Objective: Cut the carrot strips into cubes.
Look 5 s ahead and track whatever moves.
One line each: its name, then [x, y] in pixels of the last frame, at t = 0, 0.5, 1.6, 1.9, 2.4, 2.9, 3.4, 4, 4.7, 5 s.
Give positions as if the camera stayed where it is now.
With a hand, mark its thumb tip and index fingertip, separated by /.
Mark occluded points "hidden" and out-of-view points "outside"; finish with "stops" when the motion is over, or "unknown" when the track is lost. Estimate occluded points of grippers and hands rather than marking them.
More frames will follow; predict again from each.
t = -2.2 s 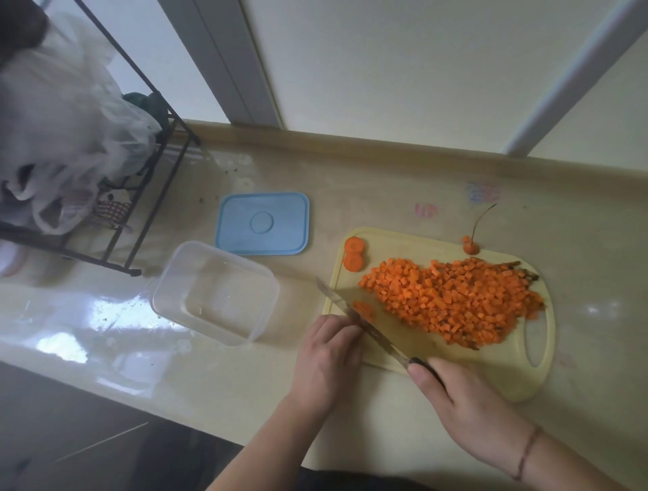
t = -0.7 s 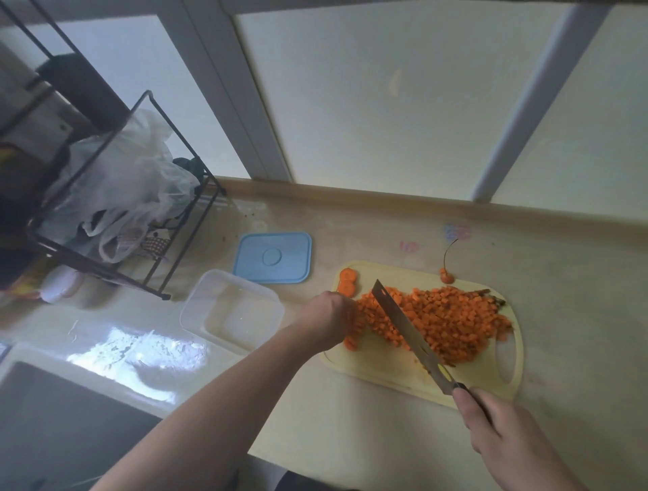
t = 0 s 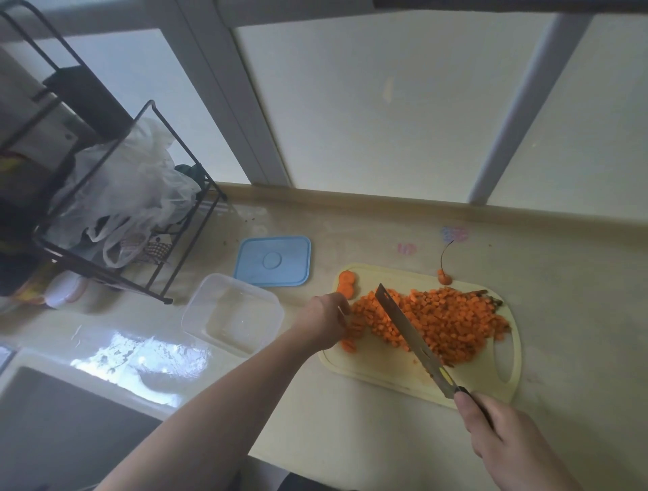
black-handled cleaver: [420, 347] [418, 350] [378, 358] [377, 352] [376, 347] [387, 361] [378, 339] [373, 348] [371, 355] [364, 349]
left hand: [338, 321]/[347, 312] [351, 350]/[354, 317] [354, 346]/[352, 327] [359, 343]/[353, 331] [363, 356]/[350, 334] [359, 351]/[361, 344] [359, 346]/[361, 342] [353, 352]/[359, 343] [353, 349]/[357, 346] [353, 346]/[357, 345]
right hand: [474, 399]/[469, 416] [454, 398]/[475, 434] [410, 392]/[408, 408] [407, 388]/[418, 404] [412, 379]/[427, 402] [421, 392]/[430, 407] [410, 365]/[420, 394] [398, 377]/[414, 404] [405, 387]/[429, 417] [394, 376]/[410, 405]

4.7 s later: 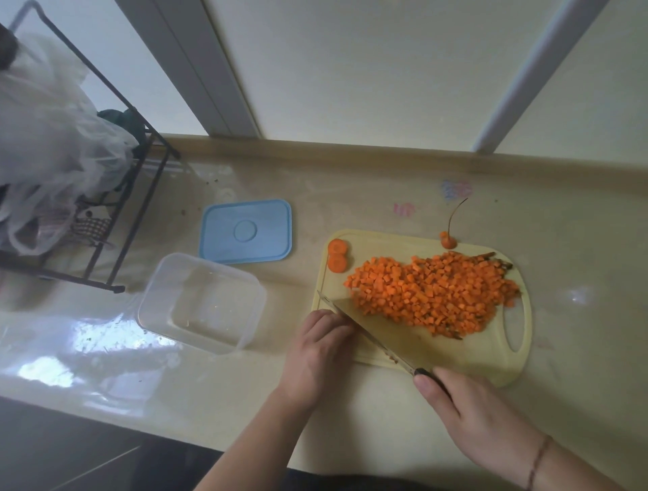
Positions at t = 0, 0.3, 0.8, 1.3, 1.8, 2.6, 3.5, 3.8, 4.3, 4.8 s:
black-handled cleaver: [377, 340] [367, 334] [367, 330] [367, 339] [379, 321] [403, 326] [421, 335] [412, 337] [414, 335] [392, 342]
bunch of short carrot strips: hidden hidden [347, 327] [354, 323] [362, 320] [357, 313] hidden hidden hidden hidden
round carrot slice: [337, 263] [337, 263] [337, 263] [337, 263] [337, 263] [337, 263] [337, 263] [337, 260] [336, 255] [323, 336]
left hand: [351, 331]/[354, 326] [352, 328]/[355, 325] [341, 337]/[349, 332] [346, 330]/[350, 328] [357, 329]/[358, 328] [345, 323]/[359, 313] [397, 306]/[400, 306] [364, 272]/[367, 268] [340, 259]/[338, 242] [330, 337]/[331, 324]
right hand: [424, 380]/[446, 403] [408, 366]/[422, 391] [413, 368]/[431, 397] [410, 378]/[426, 403] [422, 359]/[430, 383] [466, 386]/[471, 380] [442, 370]/[476, 372] [445, 364]/[476, 374] [454, 367]/[481, 383] [434, 355]/[462, 390]

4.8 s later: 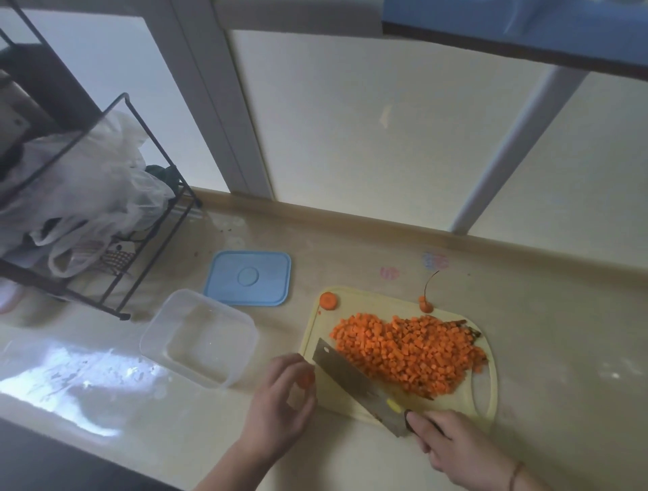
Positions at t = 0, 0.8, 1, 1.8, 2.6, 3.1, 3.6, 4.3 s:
black-handled cleaver: [368, 393] [357, 391] [355, 394] [354, 392] [345, 386] [336, 372] [341, 394] [354, 381]
round carrot slice: [305, 381] hidden hidden hidden hidden [329, 379] stops
left hand: [311, 382]/[313, 370] [338, 383]/[340, 379] [337, 382]/[340, 380] [333, 381]/[334, 382] [330, 382]/[334, 381] [328, 385]/[330, 382] [328, 384]/[332, 381] [310, 376]/[316, 368]
right hand: [404, 410]/[426, 447] [393, 428]/[408, 449] [397, 438]/[410, 453] [392, 429]/[401, 445] [384, 426]/[401, 451] [371, 409]/[382, 438] [373, 435]/[381, 450] [401, 430]/[402, 450]

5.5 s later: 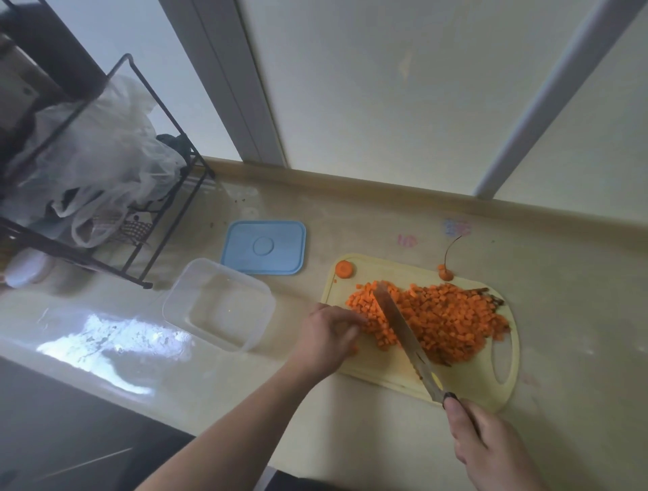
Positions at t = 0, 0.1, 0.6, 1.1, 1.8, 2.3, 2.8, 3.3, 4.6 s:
black-handled cleaver: [413, 351] [410, 352] [416, 352] [371, 348] [365, 353] [358, 333] [363, 350] [357, 348] [386, 352]
left hand: [357, 325]/[366, 319] [361, 327]/[367, 324] [348, 353]/[354, 335] [353, 355]/[336, 347] [352, 347]/[353, 341] [350, 348]/[352, 342] [346, 352]/[351, 345] [337, 345]/[347, 344] [336, 334]/[343, 326]
right hand: [451, 408]/[446, 429] [449, 410]/[446, 433] [451, 405]/[452, 435] [406, 387]/[415, 413] [401, 396]/[421, 417] [389, 364]/[404, 394] [397, 386]/[413, 414] [393, 388]/[415, 416] [413, 378]/[441, 395]

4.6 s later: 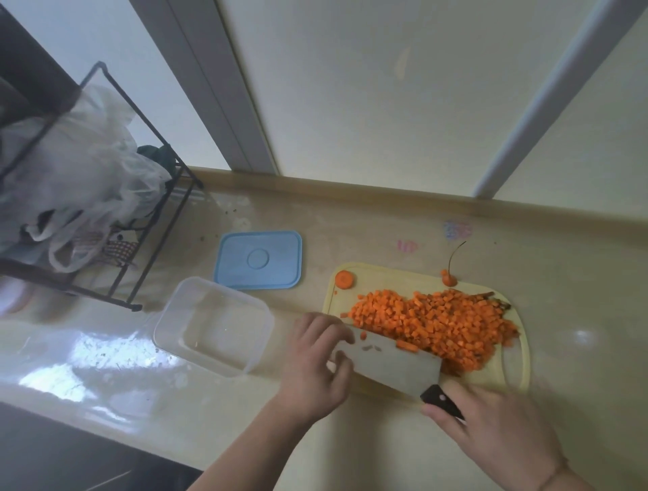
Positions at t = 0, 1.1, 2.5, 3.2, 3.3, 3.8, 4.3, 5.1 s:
black-handled cleaver: [395, 368] [412, 394] [463, 346] [437, 406] [434, 407] [431, 398] [428, 404] [417, 359]
round carrot slice: [344, 279] [346, 279] hidden [344, 366] [344, 366] [344, 366] [344, 366] hidden
single carrot strip: [407, 346] hidden hidden hidden hidden [395, 387] [396, 384] hidden
left hand: [341, 353]/[348, 344] [342, 285]/[348, 281] [396, 336]/[393, 334] [399, 390]/[393, 400] [398, 392]/[394, 400] [397, 393]/[394, 394] [400, 389]/[397, 393] [370, 366]/[380, 359]
right hand: [426, 398]/[455, 411] [451, 438]/[469, 424] [500, 428]/[495, 437] [484, 462]/outside [482, 461]/[511, 486] [474, 446]/[474, 464] [478, 444]/[461, 443] [458, 409]/[484, 419]

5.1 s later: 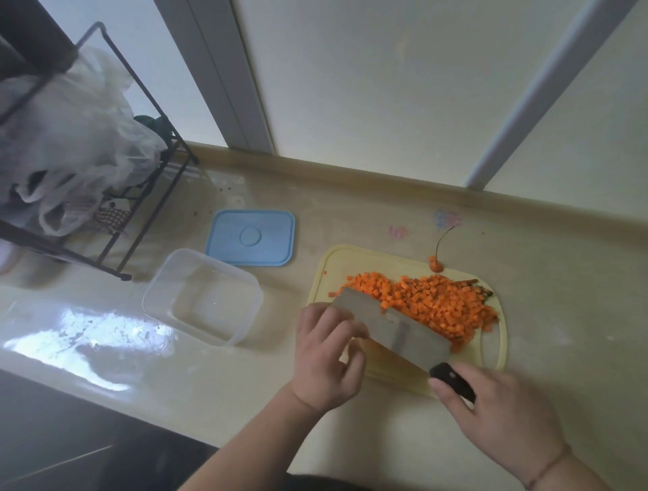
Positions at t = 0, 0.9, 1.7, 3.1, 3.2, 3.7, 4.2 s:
black-handled cleaver: [400, 335] [355, 350] [355, 347] [354, 355] [347, 347] [345, 345] [337, 340]
left hand: [354, 339]/[364, 332] [334, 349]/[336, 342] [340, 343]/[342, 340] [334, 342]/[339, 342] stops
right hand: [435, 382]/[459, 393] [392, 383]/[418, 413] [390, 381]/[417, 407] [394, 393]/[412, 412] [385, 382]/[403, 404] [385, 381]/[407, 405] [375, 372]/[392, 400]

